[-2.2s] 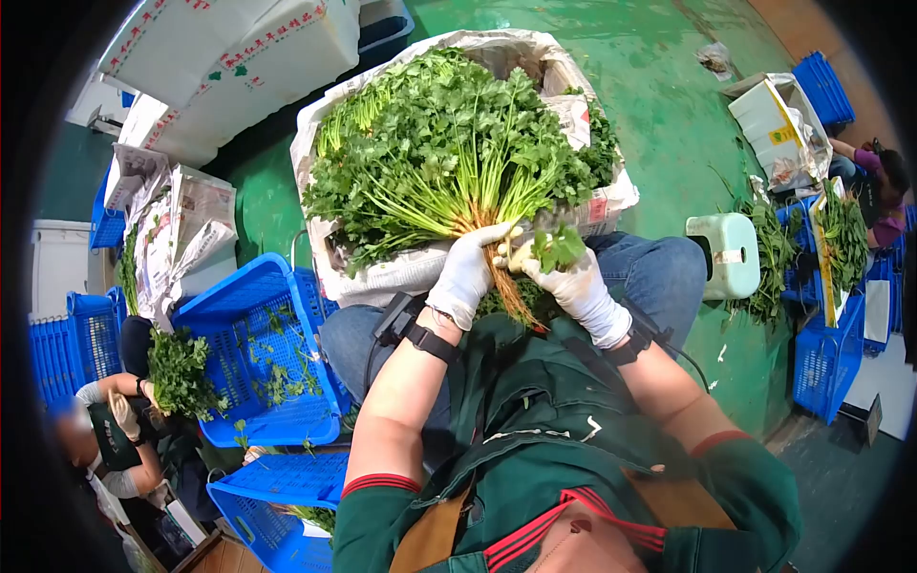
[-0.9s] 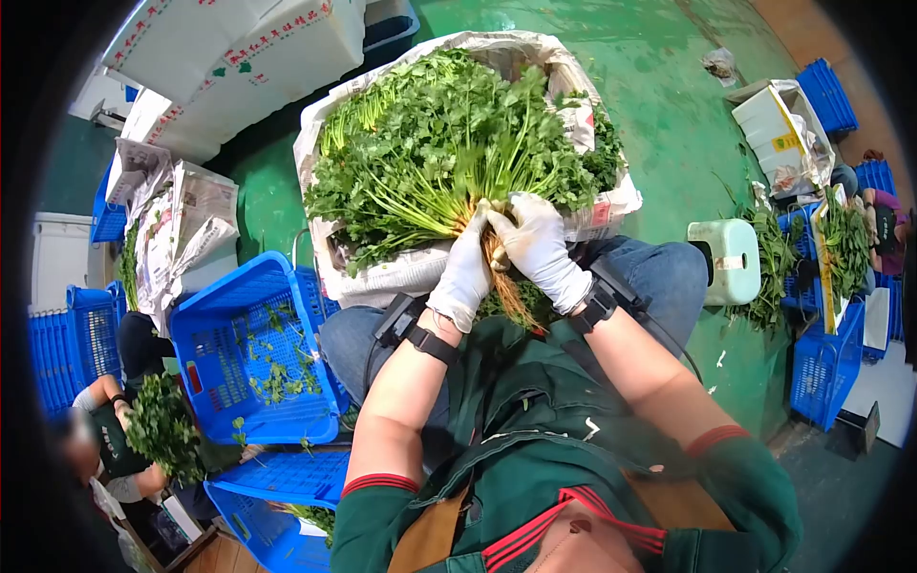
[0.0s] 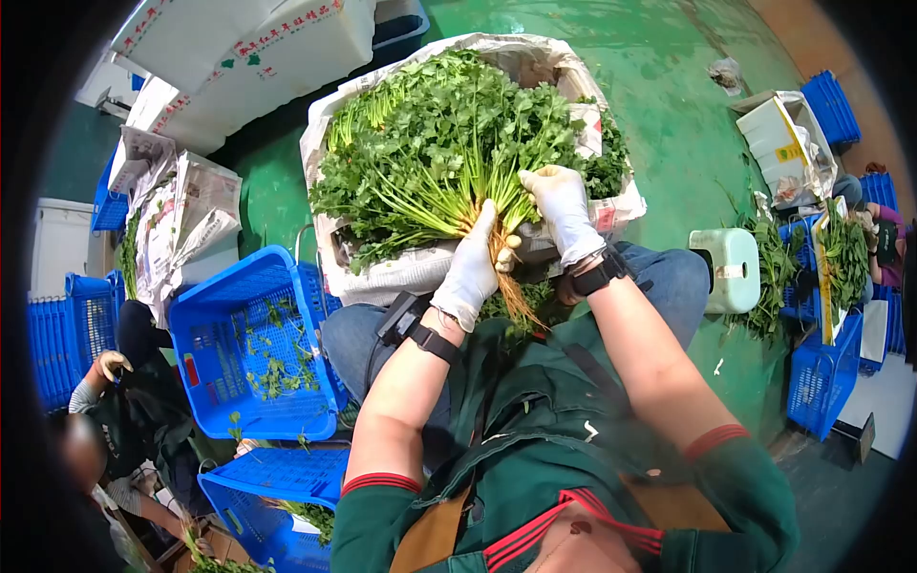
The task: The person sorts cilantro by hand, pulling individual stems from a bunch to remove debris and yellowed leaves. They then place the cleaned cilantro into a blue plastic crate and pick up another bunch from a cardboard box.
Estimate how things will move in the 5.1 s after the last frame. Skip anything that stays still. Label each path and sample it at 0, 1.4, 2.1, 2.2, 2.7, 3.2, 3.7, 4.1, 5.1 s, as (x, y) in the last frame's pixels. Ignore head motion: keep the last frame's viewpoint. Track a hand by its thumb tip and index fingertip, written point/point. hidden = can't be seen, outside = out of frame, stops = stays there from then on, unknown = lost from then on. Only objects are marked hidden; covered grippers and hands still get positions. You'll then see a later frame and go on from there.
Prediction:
large cilantro bunch: (461, 183) (445, 189) (452, 186) (454, 184) (444, 191) stops
left hand: (487, 202)/(504, 214) (480, 199)/(500, 217) (484, 203)/(502, 220) (486, 207)/(506, 219) (482, 199)/(502, 211) (491, 212)/(500, 221) (491, 216)/(500, 220) (491, 215)/(498, 220) (463, 195)/(496, 214)
right hand: (523, 178)/(528, 191) (519, 204)/(512, 196) (489, 242)/(490, 239) (490, 245)/(488, 243) (505, 239)/(503, 224) (482, 199)/(484, 191) (493, 228)/(497, 222) (456, 200)/(459, 208) (464, 189)/(466, 186)

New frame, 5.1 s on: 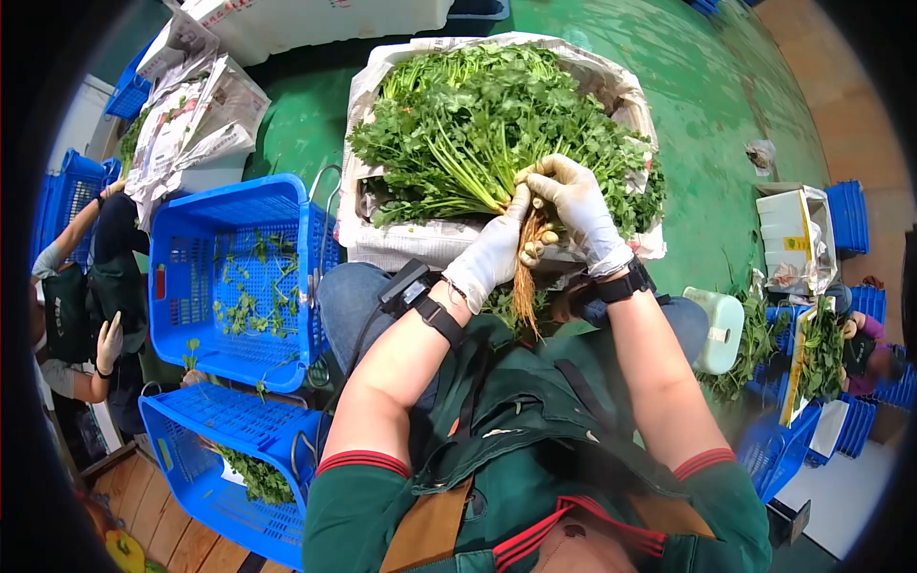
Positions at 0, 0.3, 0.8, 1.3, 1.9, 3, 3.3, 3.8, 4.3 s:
left hand: (526, 185)/(550, 213) (511, 183)/(541, 219) (540, 201)/(544, 217) (535, 202)/(542, 215) (532, 209)/(538, 218) (539, 201)/(546, 215) (535, 205)/(541, 211) stops
right hand: (530, 179)/(531, 177) (532, 202)/(532, 199) (560, 303)/(553, 284) (510, 172)/(513, 164) (498, 177)/(495, 159) (516, 174)/(529, 152) (517, 183)/(524, 175) (549, 284)/(536, 270) (541, 227)/(542, 226)

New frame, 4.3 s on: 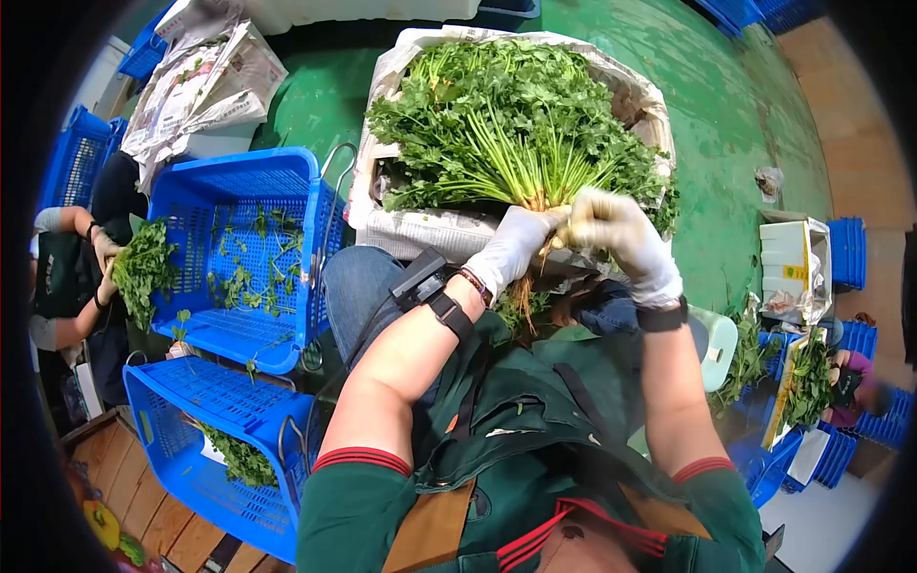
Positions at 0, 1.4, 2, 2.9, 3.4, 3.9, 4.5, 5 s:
large cilantro bunch: (521, 172) (524, 163) (534, 157) (543, 172) (531, 188) (531, 195) (525, 188) (514, 182)
left hand: (566, 212)/(567, 218) (560, 218)/(557, 220) (559, 219)/(558, 221) (558, 234)/(558, 238) (565, 251)/(561, 246) (553, 232)/(555, 248) (546, 225)/(553, 247) (545, 224)/(550, 236)
right hand: (570, 232)/(569, 231) (546, 184)/(564, 169) (556, 198)/(561, 197) (575, 220)/(581, 197) (594, 228)/(601, 207) (595, 233)/(596, 220) (561, 212)/(558, 202) (533, 173)/(542, 174)

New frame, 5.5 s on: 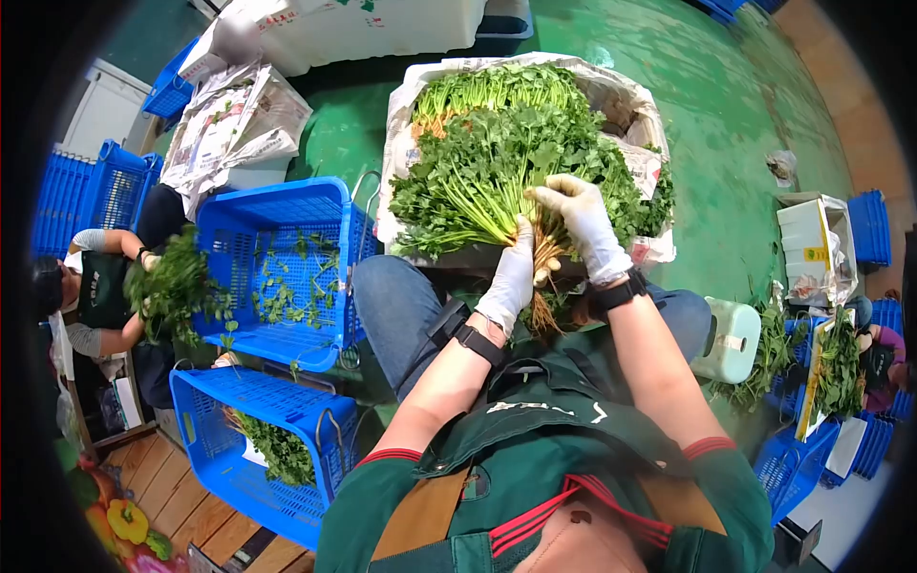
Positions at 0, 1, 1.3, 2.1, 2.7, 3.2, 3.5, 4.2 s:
left hand: (521, 218)/(551, 235) (540, 229)/(552, 242) (545, 230)/(555, 239) (554, 244)/(555, 245) (549, 238)/(550, 248) (538, 225)/(548, 237) (532, 219)/(546, 236) (521, 223)/(539, 228)
right hand: (538, 192)/(539, 195) (535, 199)/(534, 187) (559, 191)/(559, 188) (591, 205)/(592, 196) (550, 174)/(570, 144) (570, 196)/(561, 190) (569, 302)/(570, 294) (539, 208)/(538, 195)

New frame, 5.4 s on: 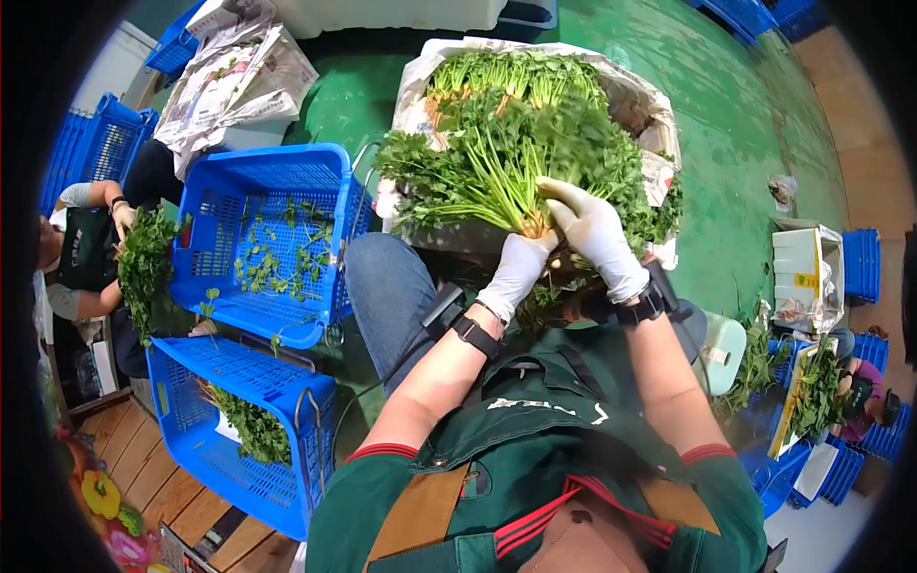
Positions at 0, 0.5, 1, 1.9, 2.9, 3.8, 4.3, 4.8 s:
large cilantro bunch: (516, 179) (517, 185) (517, 179) (577, 66) (201, 332) (255, 437) (259, 423) (246, 428)
left hand: (559, 235)/(558, 233) (549, 219)/(557, 233) (562, 235)/(557, 242) (555, 142)/(527, 85) (302, 314)/(240, 321) (307, 444)/(269, 415) (313, 443)/(286, 424) (257, 274)/(248, 259)
right hand: (549, 210)/(542, 186) (555, 201)/(548, 188) (552, 202)/(546, 193) (576, 117)/(537, 100) (301, 346)/(320, 345) (226, 434)/(228, 414) (559, 209)/(560, 211) (603, 136)/(598, 140)

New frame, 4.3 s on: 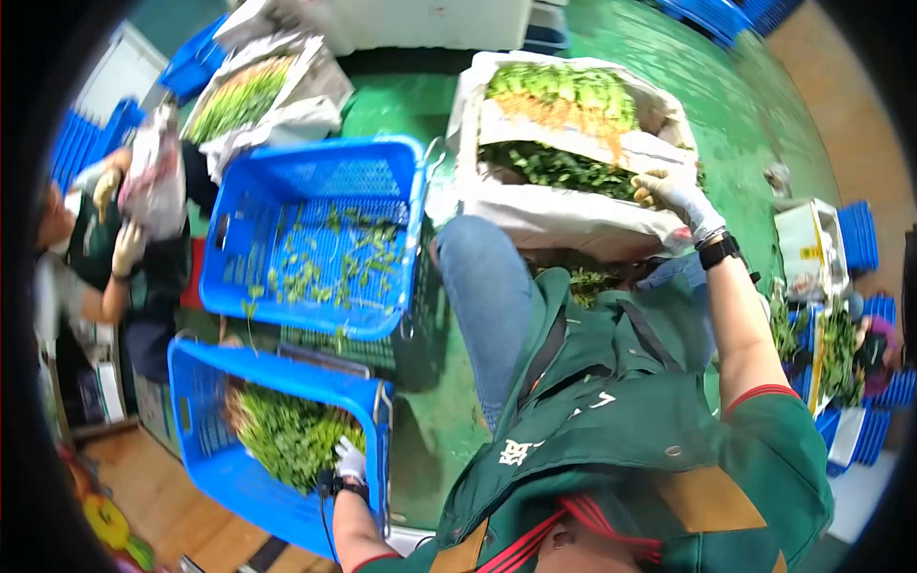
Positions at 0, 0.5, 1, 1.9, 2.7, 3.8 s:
smaller cilantro bunch: (599, 103) (599, 103) (615, 107) (661, 70) (627, 160) (614, 162)
left hand: (369, 455)/(336, 437) (387, 207)/(368, 198) (612, 134)/(583, 110) (589, 118)/(582, 102) (653, 191)/(657, 198) (625, 172)/(638, 184)
right hand: (638, 176)/(636, 180) (651, 126)/(645, 130) (615, 107)/(618, 117) (683, 74)/(680, 76) (633, 216)/(635, 228) (678, 223)/(675, 226)

